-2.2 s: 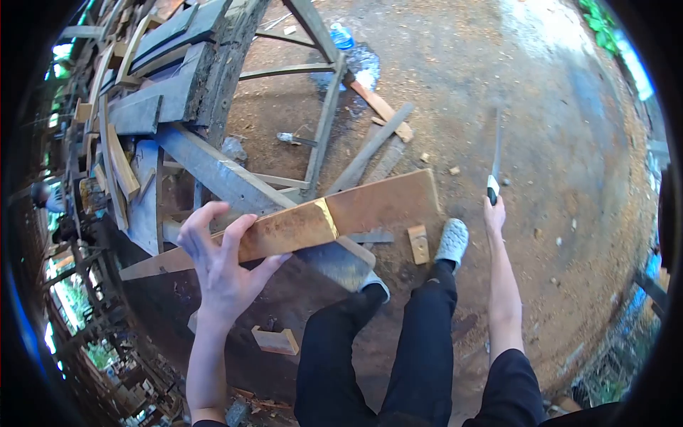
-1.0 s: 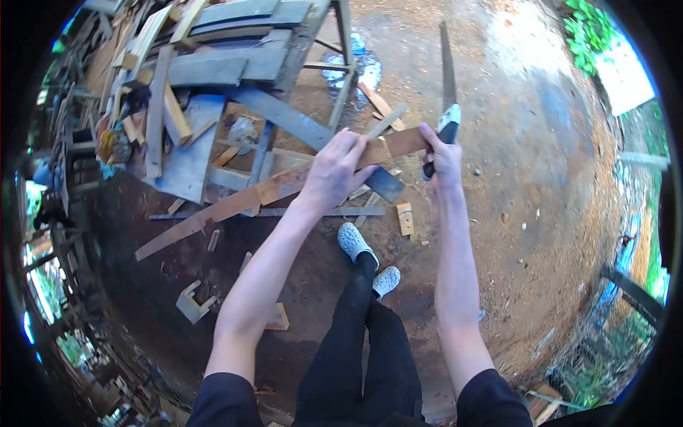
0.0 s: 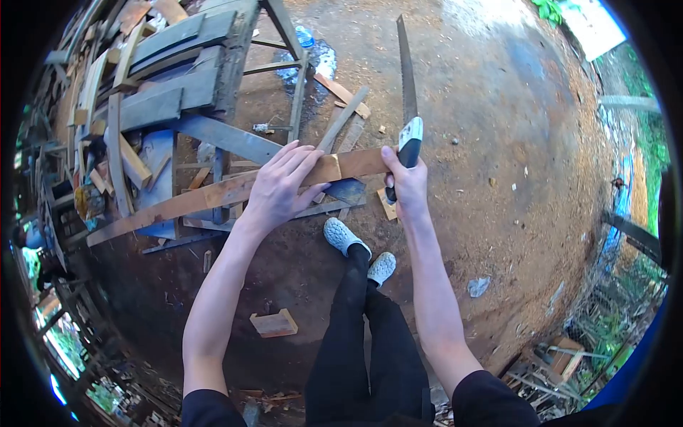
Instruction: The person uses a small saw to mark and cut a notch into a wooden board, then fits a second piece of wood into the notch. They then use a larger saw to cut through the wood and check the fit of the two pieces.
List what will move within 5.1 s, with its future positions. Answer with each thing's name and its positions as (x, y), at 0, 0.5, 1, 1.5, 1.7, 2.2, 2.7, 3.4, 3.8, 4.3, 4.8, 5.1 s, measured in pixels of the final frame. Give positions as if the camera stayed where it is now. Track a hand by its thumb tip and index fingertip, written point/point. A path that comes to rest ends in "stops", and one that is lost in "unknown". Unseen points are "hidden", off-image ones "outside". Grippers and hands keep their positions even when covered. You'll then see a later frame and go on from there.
hand saw with black and white handle: (410, 101) (420, 106) (426, 109) (397, 170) (391, 179) (298, 97) (288, 105) (290, 106) (286, 106) (292, 99) (402, 141) (396, 175)
long thin brown plank: (237, 190) (244, 186) (244, 189) (239, 191) (236, 191) (228, 192) (212, 196) (197, 202) (201, 201) (207, 203) (234, 195) (241, 191)
short thick wooden block: (280, 178) (274, 178) (276, 180) (276, 182) (274, 182) (265, 184) (258, 182) (261, 186) (266, 184) (279, 181) (283, 184) (287, 180)
left hand: (324, 185)/(321, 151) (319, 185)/(325, 150) (322, 186)/(323, 152) (325, 181)/(323, 152) (324, 181)/(321, 151) (324, 183)/(323, 151) (312, 192)/(307, 157) (235, 206)/(234, 179) (230, 208)/(233, 184) (264, 205)/(255, 176) (326, 186)/(333, 166) (326, 183)/(335, 164)
right hand: (384, 149)/(391, 152) (385, 148)/(394, 148) (394, 151)/(399, 155) (377, 251)/(386, 242) (369, 252)/(379, 246) (338, 178)/(349, 142) (335, 184)/(341, 148) (339, 185)/(342, 148) (338, 183)/(341, 148) (337, 180)/(347, 147) (385, 222)/(399, 205) (384, 262)/(393, 241)

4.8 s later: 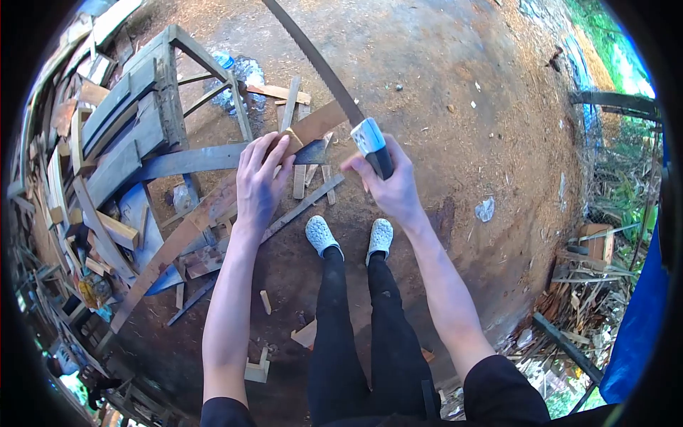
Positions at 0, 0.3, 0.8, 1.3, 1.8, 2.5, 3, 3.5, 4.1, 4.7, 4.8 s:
hand saw with black and white handle: (333, 85) (344, 118) (318, 151) (320, 166) (317, 166) (338, 190) (341, 193) (306, 148) (301, 135) (351, 206) (337, 182)
long thin brown plank: (213, 206) (220, 200) (228, 193) (226, 195) (221, 200) (219, 202) (222, 200) (224, 202) (230, 199) (220, 204) (219, 205)
right hand: (353, 160)/(359, 142) (371, 199)/(373, 180) (361, 212)/(352, 194) (360, 224)/(352, 206) (361, 220)/(353, 203) (386, 252)/(377, 232) (392, 254)/(382, 236) (346, 205)/(342, 190) (336, 196)/(336, 181) (405, 275)/(395, 255) (386, 247)/(377, 227)

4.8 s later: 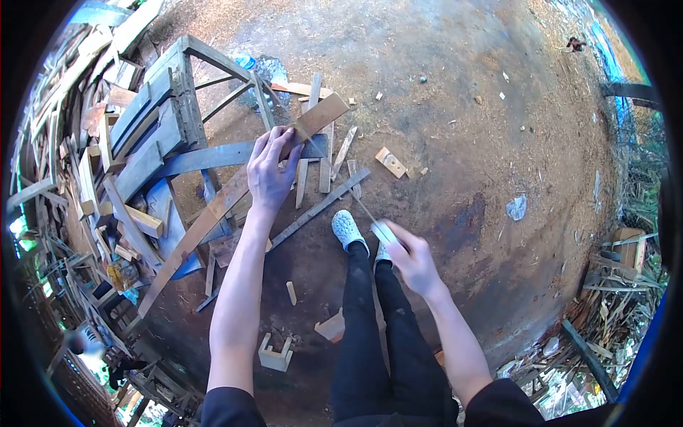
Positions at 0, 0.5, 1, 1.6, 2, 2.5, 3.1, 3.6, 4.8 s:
hand saw with black and white handle: (339, 176) (356, 205) (310, 140) (338, 151) (337, 127) (343, 147) (365, 173) (350, 159) (339, 133)
long thin brown plank: (226, 199) (225, 201) (229, 202) (233, 189) (238, 181) (243, 180) (240, 174) (241, 180) (242, 183)
short thick wooden block: (254, 171) (254, 170) (257, 168) (259, 161) (263, 154) (273, 148) (272, 145) (269, 150) (217, 177)
left hand: (298, 146)/(289, 128) (297, 147)/(290, 129) (296, 145)/(289, 126) (308, 136)/(302, 116) (315, 130)/(296, 105) (315, 131)/(297, 110) (314, 134)/(298, 111) (313, 132)/(296, 109) (246, 151)/(227, 130)
right hand: (386, 242)/(383, 222) (403, 277)/(400, 255) (348, 197)/(347, 189) (369, 209)/(369, 191) (384, 194)/(374, 181) (382, 201)/(381, 185) (416, 234)/(405, 218) (399, 224)/(394, 205) (384, 199)/(376, 188)

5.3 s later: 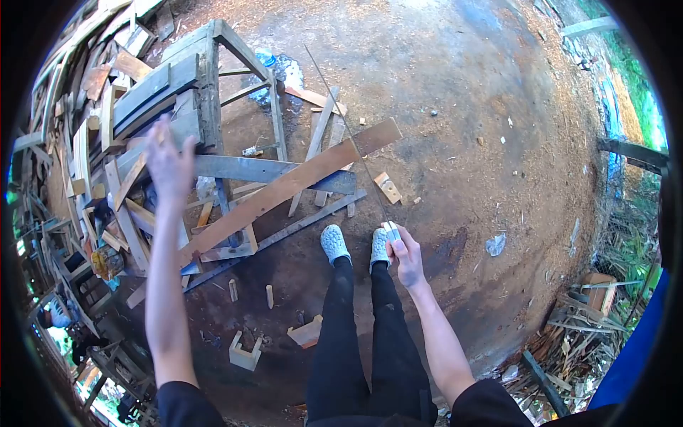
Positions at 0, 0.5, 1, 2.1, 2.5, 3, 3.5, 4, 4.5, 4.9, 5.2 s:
hand saw with black and white handle: (360, 158) (366, 180) (390, 229) (380, 193) (359, 156) (387, 212) (386, 231) (356, 147) (368, 163) (407, 258) (360, 145)
short thick wooden block: (130, 179) (144, 165) stops
left hand: (189, 133)/(165, 115) (329, 130)/(319, 149) (325, 129)/(317, 152) (329, 130)/(320, 151) (328, 131)/(321, 150) stops
right hand: (394, 239)/(385, 224) (395, 243)/(390, 238) (422, 284)/(415, 275) (424, 267)/(404, 265) (387, 206)/(383, 208) (422, 271)/(413, 269) (416, 297)/(411, 290) (380, 191)/(377, 205) (393, 212)/(391, 224) (439, 323)/(431, 319) (388, 176)/(390, 205)

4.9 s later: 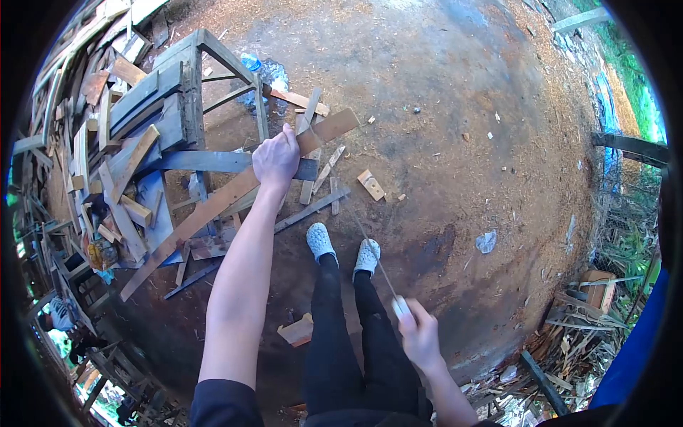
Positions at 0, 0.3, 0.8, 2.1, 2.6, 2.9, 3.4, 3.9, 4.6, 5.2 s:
hand saw with black and white handle: (368, 243) (316, 133) (357, 222) (353, 211) (366, 232) (323, 149) (346, 196) (411, 306) (362, 106) (361, 104)
long thin brown plank: (232, 191) (228, 194) (231, 191) (231, 194) (231, 193) (231, 192) (230, 193) (220, 201) (213, 206) (215, 195)
left hand: (287, 124)/(287, 146) (289, 125)/(287, 146) (291, 127)/(289, 149) (290, 124)/(291, 147) (288, 126)/(289, 147) (291, 125)/(290, 148) (293, 128)/(290, 150) (288, 126)/(289, 146) (300, 133)/(299, 134) (183, 139)/(163, 122)
right hand: (402, 310)/(397, 307) (341, 161)/(348, 191) (391, 280)/(386, 283) (387, 271)/(389, 278) (405, 296)/(398, 306) (347, 183)/(355, 210) (378, 250)/(384, 264) (415, 319)/(408, 331) (335, 155)/(346, 155) (320, 145)/(338, 138)

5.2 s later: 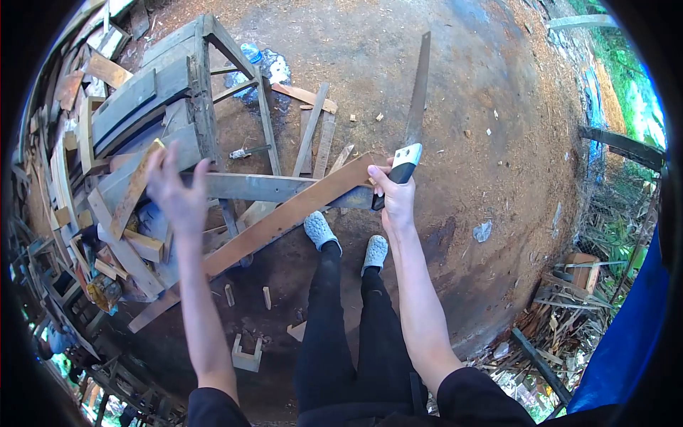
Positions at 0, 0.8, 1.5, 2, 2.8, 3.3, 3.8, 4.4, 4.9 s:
hand saw with black and white handle: (414, 126) (415, 132) (410, 130) (414, 134) (410, 135) (414, 134) (396, 117) stops
long thin brown plank: (261, 233) (278, 228) (278, 228) (281, 231) (279, 231) (278, 232) (246, 251) (231, 259) (227, 259)
short thick wooden block: (136, 187) (162, 190) (330, 196) (334, 197) (333, 196) (332, 196) (312, 205) stops
left hand: (202, 161)/(173, 140) (175, 193)/(176, 166) (341, 205)/(354, 183) (340, 204)/(352, 183) (343, 203)/(353, 183) (346, 202)/(356, 182) (352, 206)/(354, 186) (274, 245)/(253, 225) (278, 240)/(251, 215)
right hand: (371, 167)/(387, 159) (394, 164)/(395, 165) (382, 174)/(386, 166) (376, 180)/(383, 170) (374, 180)/(385, 173) (375, 178)/(387, 172) (374, 168)/(381, 160) (379, 164)/(388, 154) (386, 161)/(392, 152)

